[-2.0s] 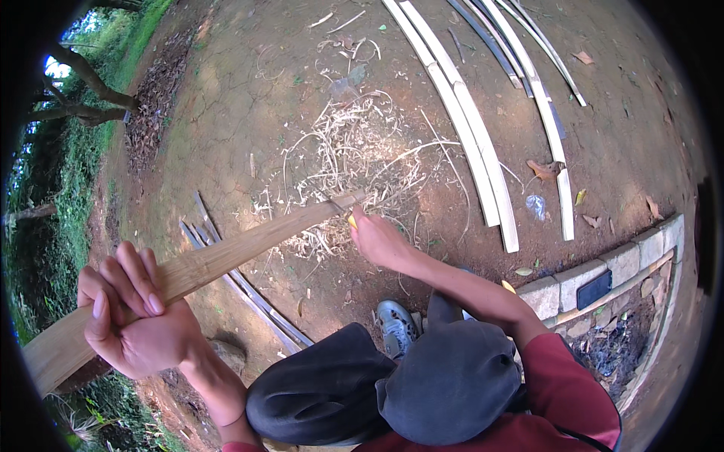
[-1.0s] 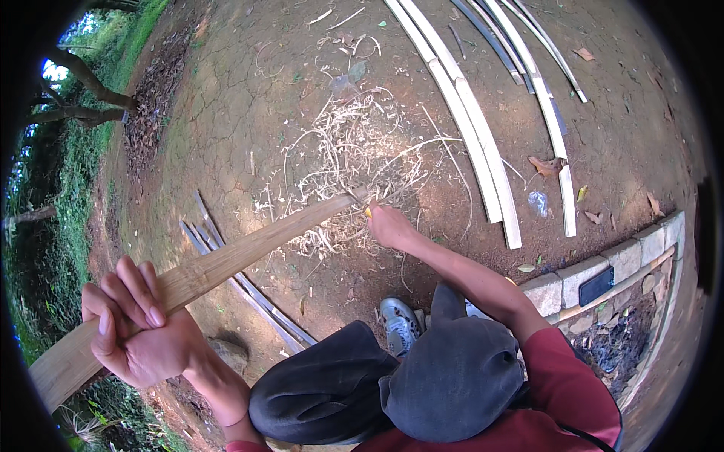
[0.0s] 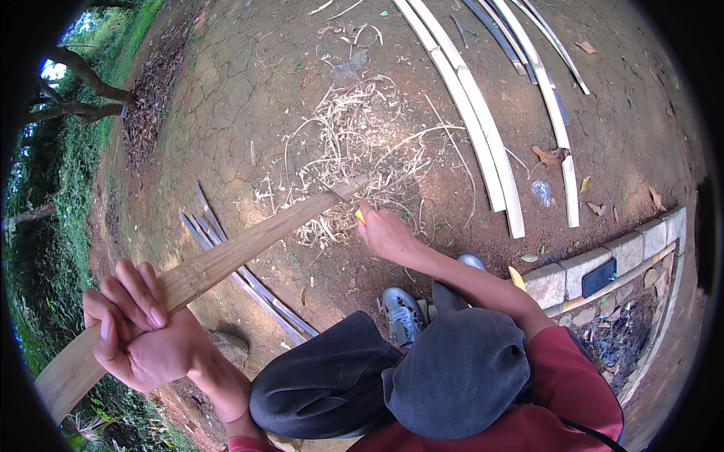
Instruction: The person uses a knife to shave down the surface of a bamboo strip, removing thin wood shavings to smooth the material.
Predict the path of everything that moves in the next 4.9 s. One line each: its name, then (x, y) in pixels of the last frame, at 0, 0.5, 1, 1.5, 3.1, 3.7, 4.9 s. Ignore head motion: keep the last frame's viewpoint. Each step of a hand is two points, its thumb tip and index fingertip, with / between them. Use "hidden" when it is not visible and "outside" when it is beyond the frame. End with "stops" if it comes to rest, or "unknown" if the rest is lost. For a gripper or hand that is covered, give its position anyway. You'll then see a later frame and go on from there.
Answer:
wide tan bamboo strip: (221, 260) (218, 261) (219, 249) (222, 255) (239, 253) (232, 248) (246, 241)
yellow-handled knife: (351, 207) (358, 197) (347, 204) (330, 210) (358, 196) (328, 219) (345, 205)
left hand: (100, 319)/(120, 332) (104, 321)/(121, 333) (98, 304)/(114, 319) (97, 311)/(116, 328) (105, 320)/(131, 335) (94, 302)/(116, 324) (94, 411)/(117, 336)
right hand: (364, 223)/(368, 213) (370, 215)/(372, 205) (361, 223)/(362, 204) (348, 230)/(350, 208) (366, 217)/(370, 204) (350, 233)/(354, 219) (361, 222)/(365, 206)

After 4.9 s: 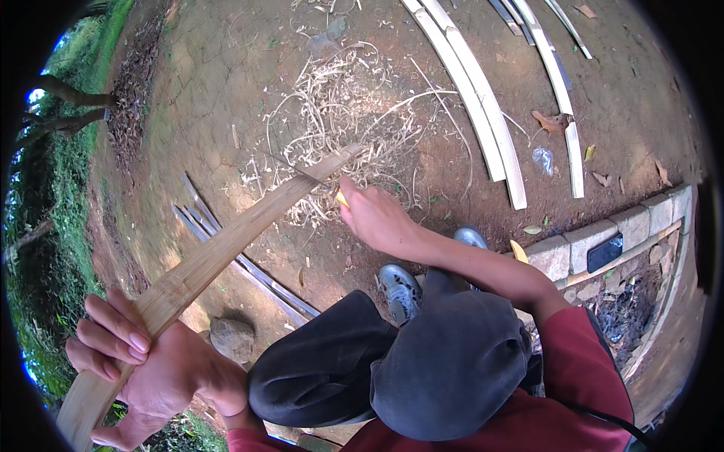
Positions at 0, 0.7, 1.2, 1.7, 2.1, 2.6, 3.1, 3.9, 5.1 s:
wide tan bamboo strip: (215, 253) (218, 261) (211, 261) (206, 273) (203, 273) (213, 249) (233, 233) (225, 240) (227, 241)
yellow-handled knife: (328, 189) (337, 189) (347, 177) (349, 179) (354, 170) (368, 166) (353, 179) (356, 170) (354, 171)
left hand: (107, 443)/(110, 371) (108, 444)/(107, 366) (111, 442)/(110, 364) outside/(119, 380) (119, 445)/(121, 368) (107, 426)/(113, 349) (119, 407)/(130, 373) (105, 379)/(115, 364) (106, 358)/(115, 372)
right hand: (346, 206)/(350, 187) (348, 207)/(354, 190) (360, 189)/(367, 179) (360, 193)/(367, 186) (364, 183)/(371, 175) (382, 181)/(385, 173) (368, 197)/(372, 189) (366, 183)/(371, 175) (367, 190)/(372, 181)

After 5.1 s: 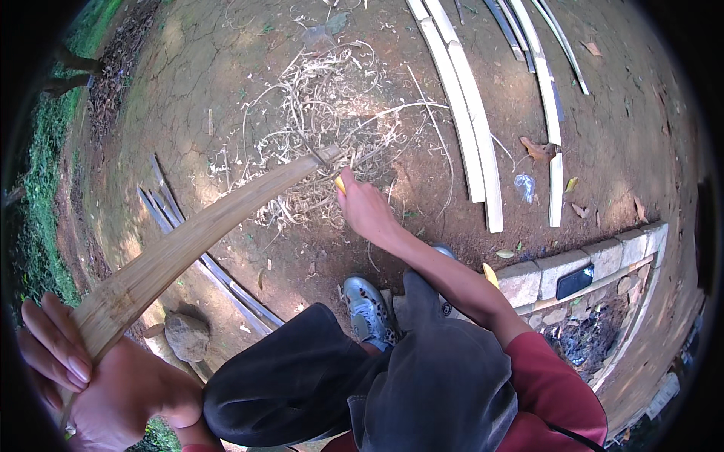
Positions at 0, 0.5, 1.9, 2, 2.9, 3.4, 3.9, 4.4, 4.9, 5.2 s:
wide tan bamboo strip: (187, 240) (176, 245) (170, 255) (164, 255) (164, 233) (151, 238) (144, 249) (141, 252) (148, 240) (139, 260)
yellow-handled knife: (331, 173) (327, 176) (337, 171) (336, 170) (327, 175) (310, 181) (340, 168) (335, 174) (322, 175) (339, 170)
right hand: (343, 196)/(349, 186) (338, 194)/(345, 185) (344, 192)/(350, 181) (344, 189)/(351, 176) (340, 192)/(346, 184) (332, 198)/(336, 188) (354, 181)/(354, 174) (342, 185)/(345, 176) (335, 193)/(338, 181) (348, 189)/(353, 178)

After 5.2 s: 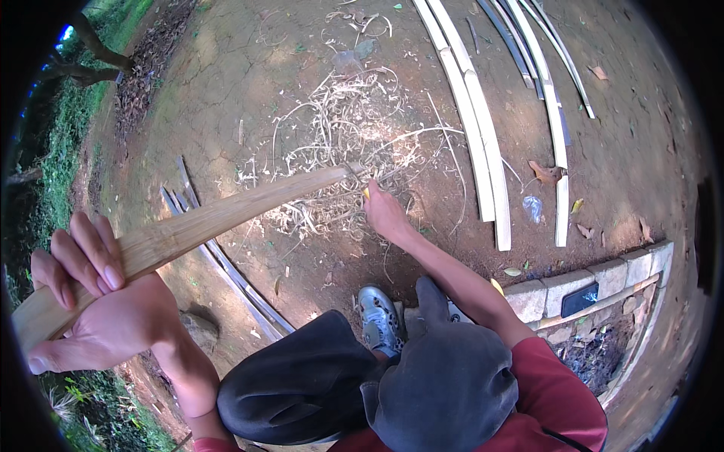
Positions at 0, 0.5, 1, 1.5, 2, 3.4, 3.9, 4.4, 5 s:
wide tan bamboo strip: (187, 229) (183, 218) (179, 226) (169, 226) (172, 227) (192, 245) (220, 215) (207, 207) (201, 226)
yellow-handled knife: (361, 184) (348, 187) (339, 193) (362, 182) stops
right hand: (368, 202)/(373, 192) (355, 203)/(360, 192) (351, 209)/(354, 202) (371, 199)/(375, 191) (364, 198)/(369, 185) (371, 201)/(375, 189) (359, 199)/(366, 195) (357, 201)/(363, 192) (365, 202)/(369, 194)

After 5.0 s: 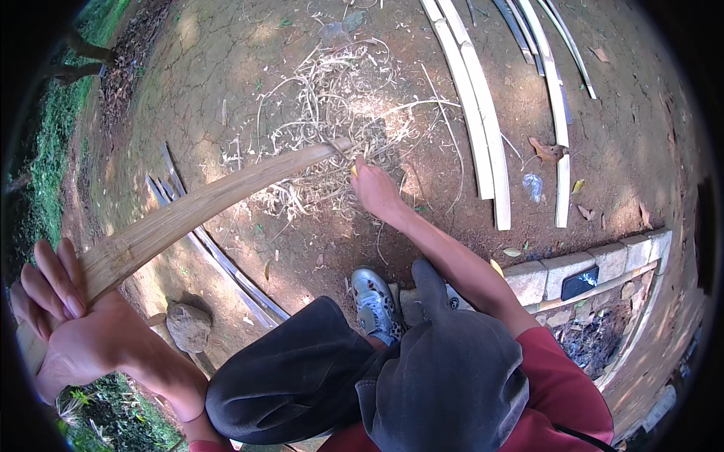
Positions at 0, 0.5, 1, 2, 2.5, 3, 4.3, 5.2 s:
wide tan bamboo strip: (175, 219) (159, 233) (151, 243) (154, 220) (154, 220) (143, 230) (134, 230) (123, 253)
yellow-handled knife: (347, 162) (344, 163) (333, 168) (347, 168) (342, 159) (348, 159) (350, 160) (276, 200)
right hand: (356, 182)/(360, 173) (353, 178)/(360, 172) (341, 182)/(351, 175) (356, 186)/(363, 178) (350, 176)/(358, 168) (357, 172)/(363, 165) (356, 177)/(361, 168) (301, 228)/(303, 203)

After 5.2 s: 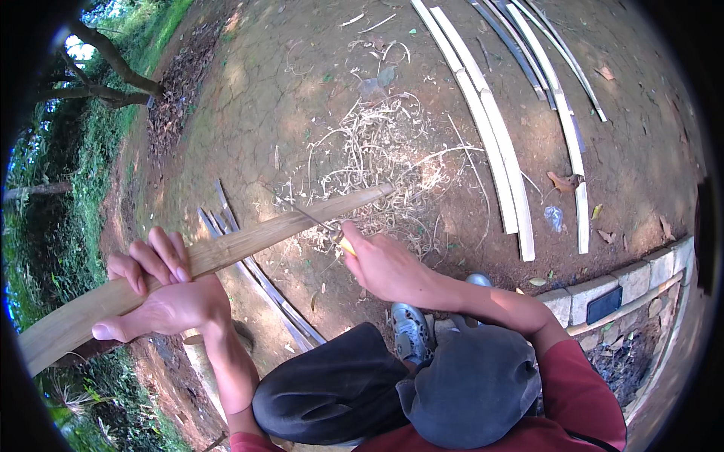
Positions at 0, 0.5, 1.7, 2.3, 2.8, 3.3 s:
wide tan bamboo strip: (221, 251) (226, 254) (223, 236) (221, 243) (248, 236) (343, 181)
yellow-handled knife: (334, 232) (338, 229) (413, 205) (418, 215) (486, 197) (539, 209)
left hand: (96, 343)/(143, 284) (100, 348)/(150, 280) (84, 311)/(133, 261) (85, 303)/(121, 262) (73, 356)/(89, 316) (92, 169)/(167, 156)
right hand: (353, 254)/(355, 235) (357, 252)/(360, 229) (420, 225)/(426, 219) (424, 231)/(431, 229) (487, 215)/(493, 214) (535, 224)/(534, 228)

